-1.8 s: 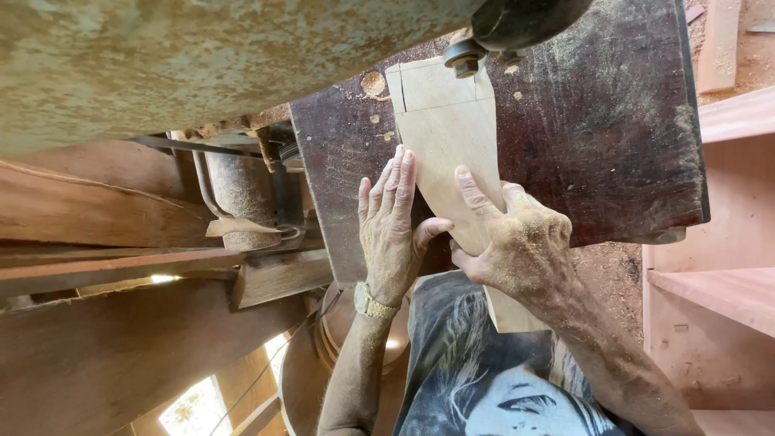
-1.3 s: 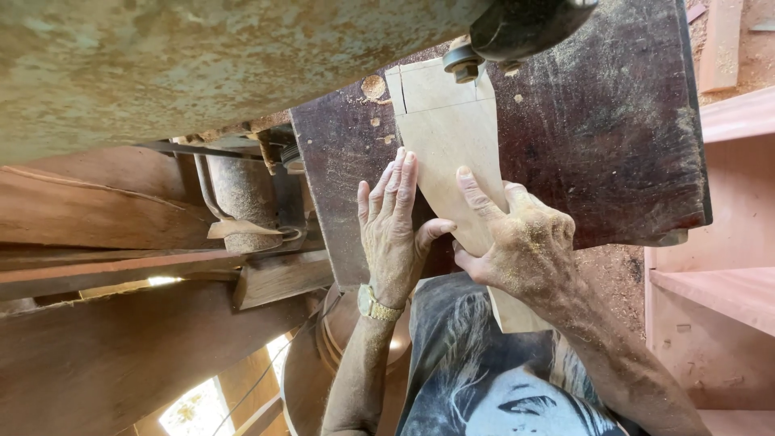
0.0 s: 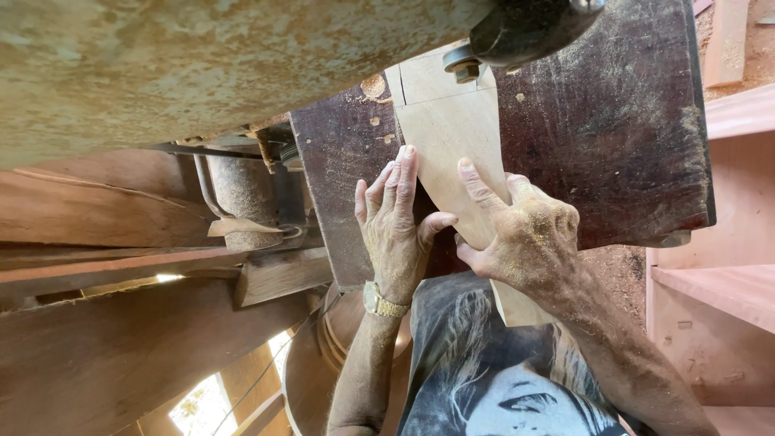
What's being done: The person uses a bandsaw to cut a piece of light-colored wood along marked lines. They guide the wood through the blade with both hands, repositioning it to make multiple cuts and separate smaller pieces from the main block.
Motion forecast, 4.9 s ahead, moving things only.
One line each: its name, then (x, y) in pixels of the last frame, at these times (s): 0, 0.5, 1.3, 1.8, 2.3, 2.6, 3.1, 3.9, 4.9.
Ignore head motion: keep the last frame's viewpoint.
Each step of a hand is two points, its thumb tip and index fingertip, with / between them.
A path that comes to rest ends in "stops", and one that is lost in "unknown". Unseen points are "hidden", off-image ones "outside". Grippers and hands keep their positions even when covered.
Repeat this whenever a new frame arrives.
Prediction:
curved light wood block: (466, 177) (466, 177) (480, 228) (596, 197) (592, 151) (586, 144) (580, 133) (570, 124) (575, 121)
left hand: (459, 216)/(408, 153) (459, 218)/(407, 152) (465, 257)/(416, 198) (484, 251)/(461, 209) (469, 223)/(449, 189) (475, 216)/(449, 179) (473, 209)/(447, 172) (472, 203)/(443, 167) (474, 201)/(446, 163)
right hand: (461, 249)/(464, 160) (460, 245)/(464, 160) (452, 291)/(475, 199) (623, 216)/(608, 162) (524, 209)/(557, 99) (527, 207)/(552, 98) (528, 194)/(543, 92) (532, 180)/(545, 86) (529, 184)/(543, 84)

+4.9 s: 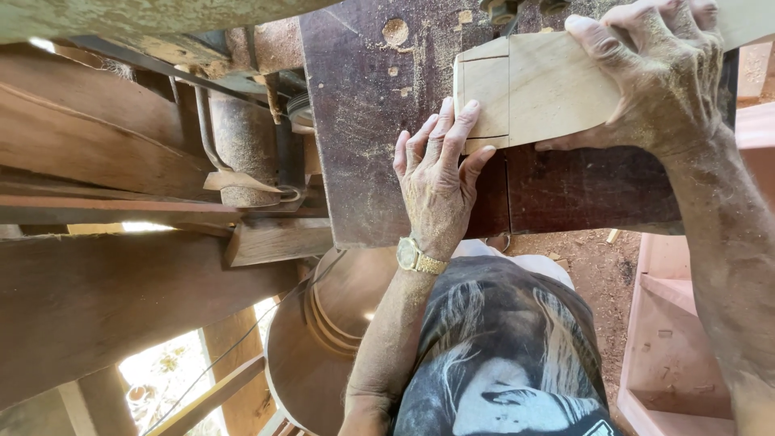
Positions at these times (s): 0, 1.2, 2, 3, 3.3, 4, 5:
curved light wood block: (608, 70) (618, 54) (624, 48) (546, 210) (476, 183) (464, 141) (428, 128)
left hand: (492, 151)/(469, 106) (498, 144)/(477, 101) (497, 134)/(476, 93) (554, 332)/(518, 238) (455, 237)/(432, 165) (442, 18)/(458, 16) (453, 167)/(418, 67)
right hand: (547, 142)/(579, 31) (554, 134)/(580, 13) (555, 134)/(576, 8) (538, 219)/(599, 181) (626, 201)/(647, 195) (569, 169)/(596, 106) (529, 144)/(563, 84)

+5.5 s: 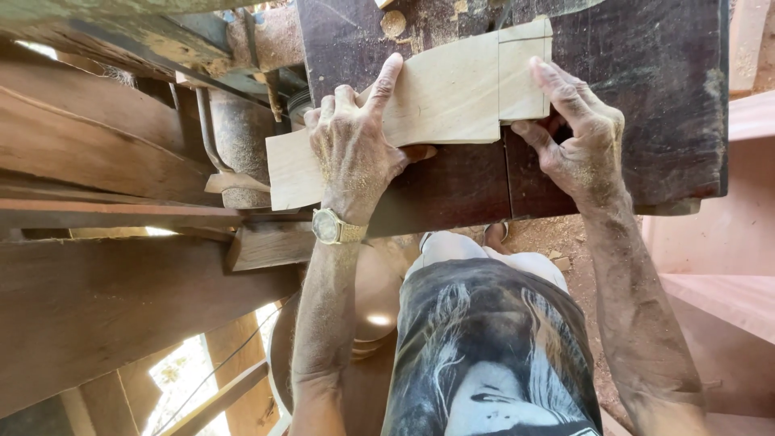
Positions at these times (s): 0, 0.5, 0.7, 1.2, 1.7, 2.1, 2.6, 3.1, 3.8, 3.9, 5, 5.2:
curved light wood block: (412, 107) (408, 97) (409, 93) (408, 93) (408, 89) (408, 89) (411, 85) (391, 159) (384, 115) (375, 116) (365, 92) (364, 91)
left hand: (440, 152)/(394, 51) (440, 146)/(393, 42) (435, 144)/(396, 42) (434, 136)/(392, 42) (432, 139)/(397, 40) (433, 135)/(393, 39) (434, 132)/(394, 35) (419, 203)/(378, 113) (460, 161)/(403, 39) (420, 144)/(379, 41) (369, 116)/(374, 13) (372, 114)/(372, 10)
right hand: (510, 121)/(537, 59) (506, 117)/(532, 55) (506, 117)/(533, 56) (507, 114)/(533, 52) (509, 109)/(535, 49) (508, 106)/(531, 48) (510, 100)/(535, 43) (500, 178)/(515, 136) (517, 116)/(513, 100) (501, 122)/(503, 96) (495, 100)/(499, 75) (495, 99)/(500, 71)

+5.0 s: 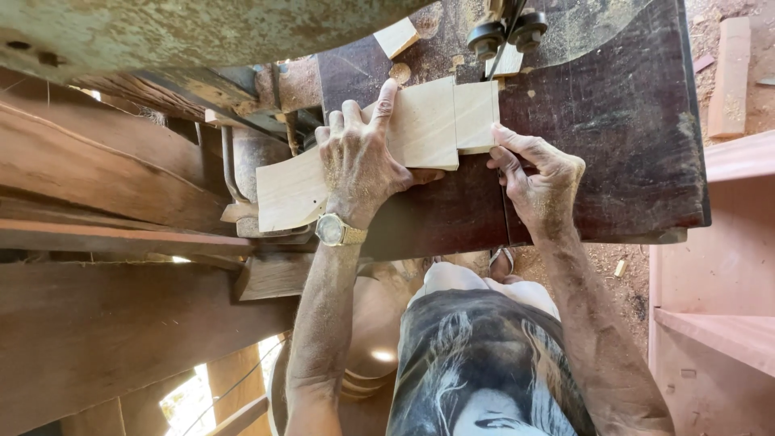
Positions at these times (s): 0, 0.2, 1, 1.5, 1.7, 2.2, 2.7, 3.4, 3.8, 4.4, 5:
left hand: (382, 160)/(388, 77) (385, 159)/(387, 75) (376, 157)/(382, 76) (387, 162)/(383, 77) (382, 165)/(383, 76) (385, 171)/(382, 83) (398, 170)/(384, 85) (397, 176)/(386, 87) (404, 177)/(386, 90) (427, 176)/(385, 88) (418, 156)/(378, 89)
right hand: (494, 147)/(496, 127) (493, 147)/(496, 124) (489, 146)/(493, 126) (487, 146)/(492, 128) (489, 147)/(493, 127) (492, 147)/(496, 129) (491, 146)/(495, 128) (493, 146)/(498, 128) (494, 146)/(499, 128) (501, 145)/(501, 125) (406, 201)/(418, 164)

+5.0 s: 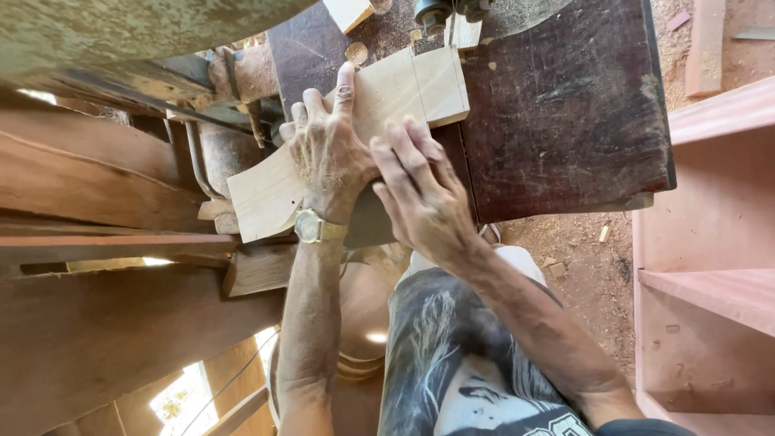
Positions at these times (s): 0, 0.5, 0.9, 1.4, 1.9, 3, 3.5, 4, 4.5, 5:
curved light wood block: (348, 126) (350, 123) (351, 122) (351, 120) (352, 119) (350, 115) (349, 111) stops
left hand: (391, 131)/(340, 60) (402, 159)/(347, 57) (396, 154)/(350, 54) (395, 151)/(350, 55) (387, 154)/(348, 54) (369, 151)/(347, 50) (369, 147)/(346, 46) (380, 146)/(346, 43) (379, 144)/(347, 40) (369, 142)/(345, 39)
right hand: (378, 177)/(386, 136) (391, 209)/(427, 148) (386, 209)/(424, 149) (384, 208)/(426, 145) (384, 207)/(427, 143) (382, 206)/(425, 138) (382, 205)/(425, 136) (382, 202)/(424, 134) stops

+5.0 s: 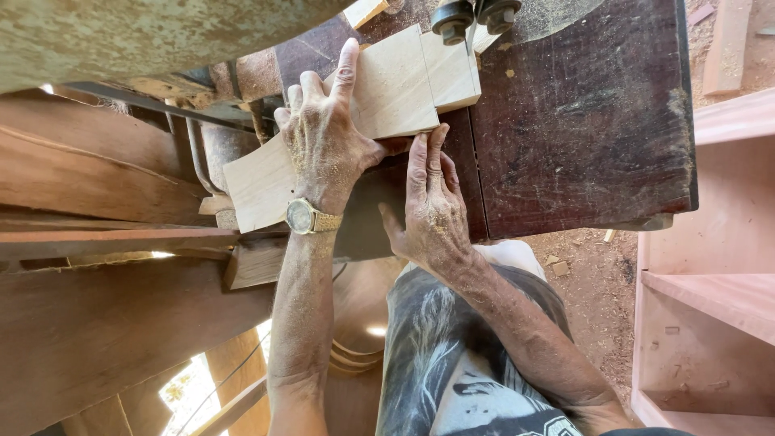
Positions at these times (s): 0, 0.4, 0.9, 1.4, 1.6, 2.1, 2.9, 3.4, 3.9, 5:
curved light wood block: (351, 109) (351, 106) (349, 103) (347, 97) (346, 95) (345, 90) (343, 82) (343, 81) (344, 72) (375, 259)
small light wood offcut: (487, 39) (487, 39) (487, 39) (487, 39) (487, 39) (487, 39) (487, 39) (487, 39) (487, 39) outside
left hand: (371, 144)/(346, 38) (372, 143)/(347, 37) (366, 138)/(345, 33) (370, 135)/(344, 24) (372, 135)/(342, 24) (370, 125)/(339, 18) (373, 119)/(340, 10) (369, 119)/(339, 19) (376, 105)/outside (414, 284)/(334, 233)
right hand: (384, 204)/(431, 135) (385, 203)/(430, 132) (385, 199)/(430, 128) (385, 197)/(428, 123) (384, 194)/(427, 121) (384, 189)/(428, 113) (384, 184)/(424, 108) (384, 183)/(426, 105) (388, 183)/(424, 101) (533, 40)/outside

